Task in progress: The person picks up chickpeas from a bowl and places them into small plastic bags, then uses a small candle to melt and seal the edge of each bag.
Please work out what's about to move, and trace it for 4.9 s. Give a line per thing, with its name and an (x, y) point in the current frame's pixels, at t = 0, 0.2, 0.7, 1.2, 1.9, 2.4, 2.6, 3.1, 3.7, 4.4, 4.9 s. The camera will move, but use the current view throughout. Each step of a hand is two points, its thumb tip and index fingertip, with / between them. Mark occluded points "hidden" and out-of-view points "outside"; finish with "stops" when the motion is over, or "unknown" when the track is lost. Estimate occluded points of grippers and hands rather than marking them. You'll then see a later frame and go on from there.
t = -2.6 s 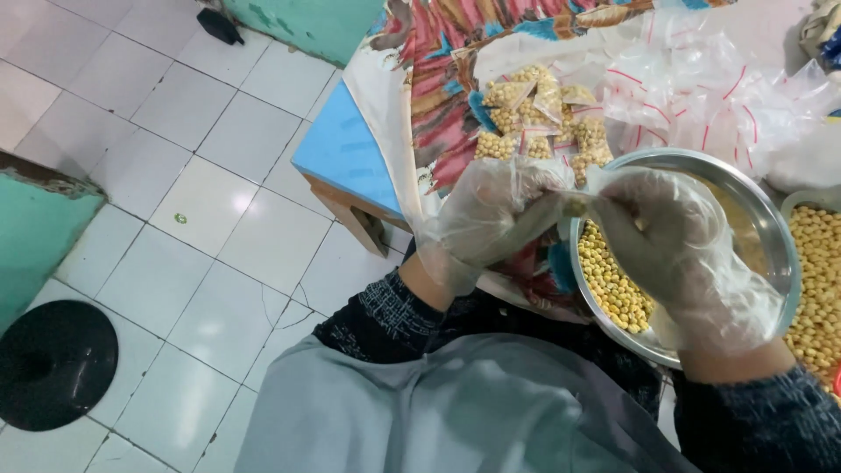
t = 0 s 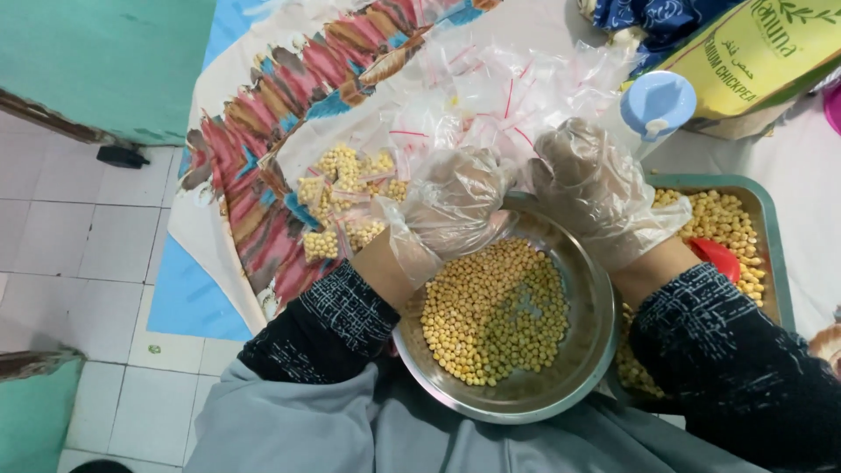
small clear zip bag with red strip: hidden hidden hidden hidden hidden (541, 206) (508, 273) (485, 353) (492, 373) (487, 392) (495, 396)
left hand: (457, 159)/(482, 158) (516, 222)/(505, 186) (492, 223)/(499, 196) (511, 232)/(508, 176) (453, 208)/(474, 187) (510, 252)/(491, 171) (520, 315)/(498, 224) (505, 351)/(483, 300) (508, 367)/(497, 325) (514, 405)/(509, 344) (528, 398)/(507, 332)
right hand: (526, 223)/(543, 190) (528, 221)/(544, 187) (553, 225)/(571, 188) (518, 200)/(538, 155) (519, 182)/(532, 175) (538, 211)/(544, 210) (526, 291)/(521, 284) (489, 377)/(486, 363) (474, 378)/(482, 364) (492, 380)/(500, 369) (484, 390)/(490, 378)

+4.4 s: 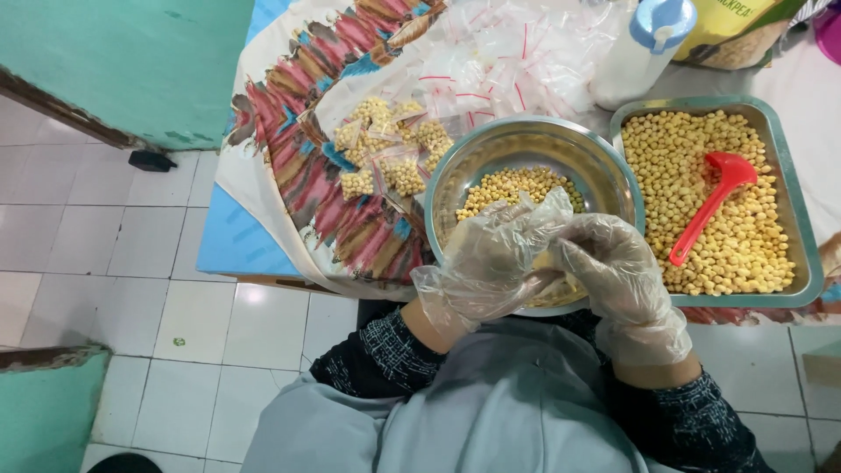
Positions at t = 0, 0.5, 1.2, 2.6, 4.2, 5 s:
small clear zip bag with red strip: (544, 258) (553, 255) (550, 256) (504, 214) (522, 219) (521, 226)
left hand: (568, 272)/(563, 208) (581, 267)/(560, 200) (561, 273)/(568, 221) (520, 235)/(503, 189) (544, 236)/(538, 192) (544, 251)/(537, 211)
right hand: (549, 243)/(555, 234) (547, 239)/(551, 229) (543, 251)/(553, 238) (495, 235)/(481, 213) (556, 194)/(534, 200) (546, 186)/(523, 183)

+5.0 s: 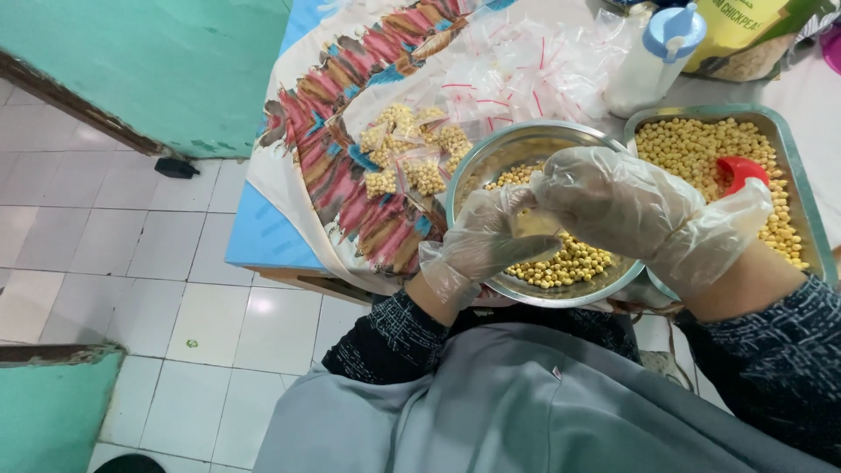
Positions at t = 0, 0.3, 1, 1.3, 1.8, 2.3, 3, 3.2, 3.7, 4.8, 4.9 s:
left hand: (558, 245)/(550, 209) (558, 246)/(557, 215) (561, 232)/(553, 206) (555, 232)/(540, 200) (552, 231)/(539, 198) (564, 233)/(560, 199) (564, 233)/(563, 201) (550, 226)/(543, 191) (552, 234)/(543, 199) (557, 227)/(560, 210) (557, 226)/(562, 207)
right hand: (559, 187)/(537, 184) (570, 188)/(559, 171) (551, 198)/(569, 188) (562, 271)/(553, 226) (587, 226)/(580, 232) (584, 189)/(593, 202) (583, 192)/(564, 192) (585, 210)/(578, 205) (560, 267)/(545, 236) (579, 198)/(559, 202) (580, 196)/(558, 201)

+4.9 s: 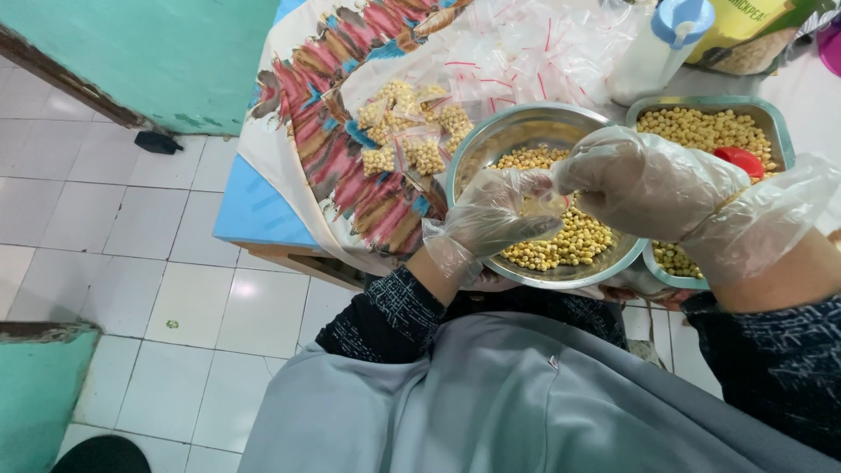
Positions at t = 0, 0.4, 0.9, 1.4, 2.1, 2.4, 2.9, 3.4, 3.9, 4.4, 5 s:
left hand: (562, 213)/(567, 195) (564, 218)/(568, 194) (565, 217)/(567, 191) (559, 218)/(554, 180) (556, 217)/(553, 182) (555, 222)/(555, 200) (555, 220)/(554, 189) (549, 215)/(555, 185) (559, 216)/(562, 196) (561, 215)/(560, 192) (568, 218)/(566, 190)
right hand: (585, 184)/(562, 189) (586, 183)/(564, 190) (591, 181)/(565, 189) (585, 237)/(576, 213) (586, 203)/(585, 213) (586, 178)/(590, 191) (592, 178)/(582, 181) (534, 244)/(545, 215) (602, 189)/(600, 194) (604, 186)/(593, 173) (561, 264)/(568, 234)

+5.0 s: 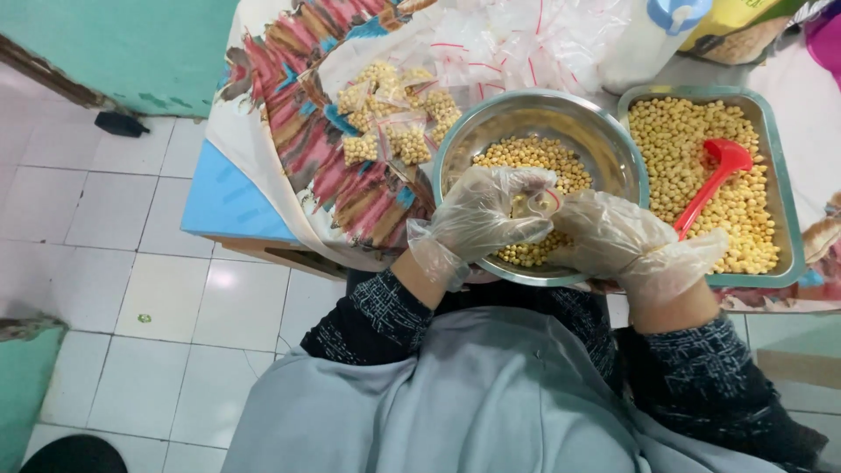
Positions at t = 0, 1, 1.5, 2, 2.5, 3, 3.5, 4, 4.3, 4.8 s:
small clear zip bag with red strip: (536, 204) (542, 209) (539, 209) (533, 213) (537, 209) (536, 207) (537, 209) (537, 206) (548, 212) (550, 219)
left hand: (553, 217)/(552, 188) (561, 225)/(556, 194) (557, 219)/(554, 199) (502, 180)/(544, 185) (553, 226)/(522, 223) (549, 217)/(547, 190) (552, 219)/(551, 195) (559, 218)/(552, 196) (571, 225)/(566, 205) (573, 232)/(570, 207)
right hand: (544, 260)/(552, 229) (551, 230)/(549, 220) (562, 212)/(554, 206) (567, 204)/(570, 205) (579, 198)/(579, 204) (534, 252)/(537, 235) (534, 247)/(536, 232) (533, 250)/(529, 230) (560, 223)/(561, 218) (586, 217)/(583, 211)

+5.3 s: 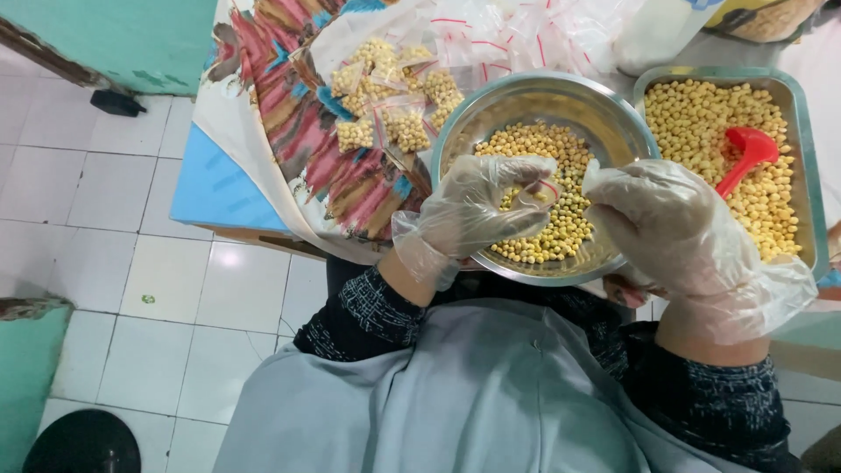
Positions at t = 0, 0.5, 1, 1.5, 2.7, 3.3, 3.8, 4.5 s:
small clear zip bag with red strip: (532, 196) (530, 198) (533, 205) (537, 207) (549, 211) (545, 218) (546, 211) (579, 213)
left hand: (549, 211)/(548, 169) (544, 205)/(547, 180) (543, 224)/(544, 193) (521, 217)/(540, 189) (563, 225)/(565, 181) (566, 226)/(556, 213) (565, 228)/(563, 190) (565, 225)/(565, 161)
right hand: (595, 202)/(596, 209) (546, 246)/(540, 227) (590, 196)/(595, 220) (583, 194)/(587, 202) (616, 198)/(614, 208) (582, 205)/(583, 220) (603, 188)/(577, 190) (590, 195)/(596, 204)

